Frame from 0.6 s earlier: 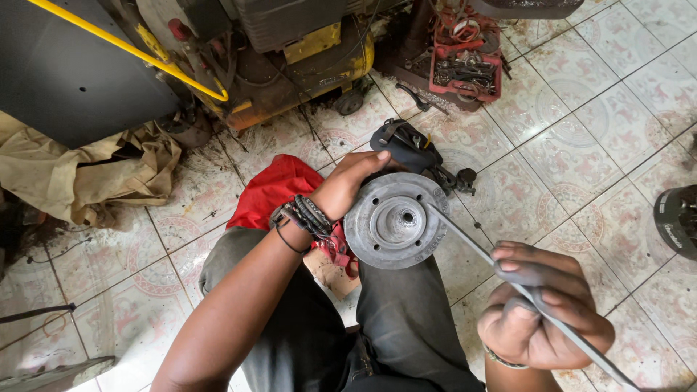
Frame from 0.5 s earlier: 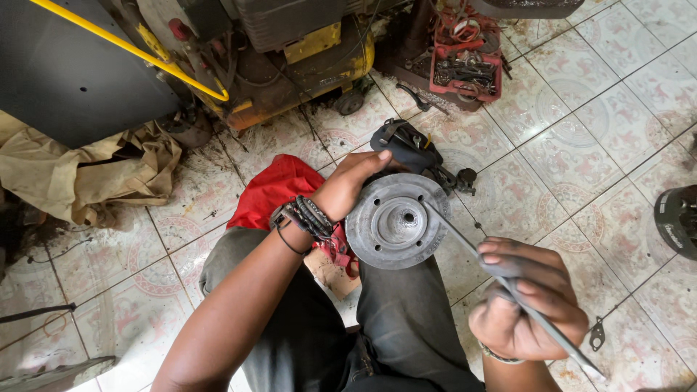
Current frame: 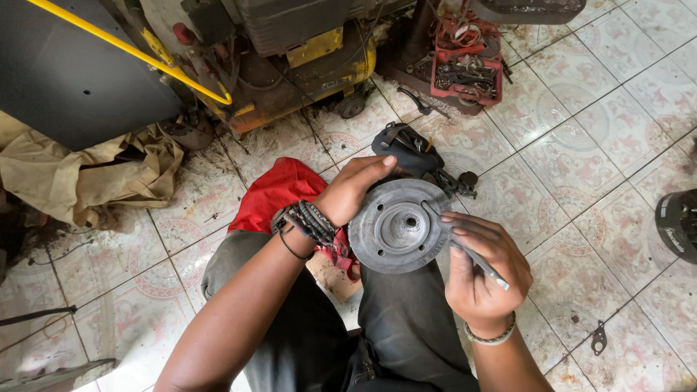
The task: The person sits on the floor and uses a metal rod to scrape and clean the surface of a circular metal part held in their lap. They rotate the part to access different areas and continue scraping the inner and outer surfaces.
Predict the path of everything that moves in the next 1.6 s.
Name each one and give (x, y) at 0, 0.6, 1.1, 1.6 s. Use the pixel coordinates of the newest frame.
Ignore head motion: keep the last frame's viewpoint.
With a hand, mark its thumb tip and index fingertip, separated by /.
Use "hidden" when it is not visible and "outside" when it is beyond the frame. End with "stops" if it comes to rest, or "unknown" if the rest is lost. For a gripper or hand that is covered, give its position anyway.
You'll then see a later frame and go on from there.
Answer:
long thin metal rod: (465, 247) (548, 302) (464, 242) (549, 299)
right hand: (457, 246)/(456, 235) (541, 304)/(573, 304) (454, 241)/(454, 231) (561, 310)/(589, 319)

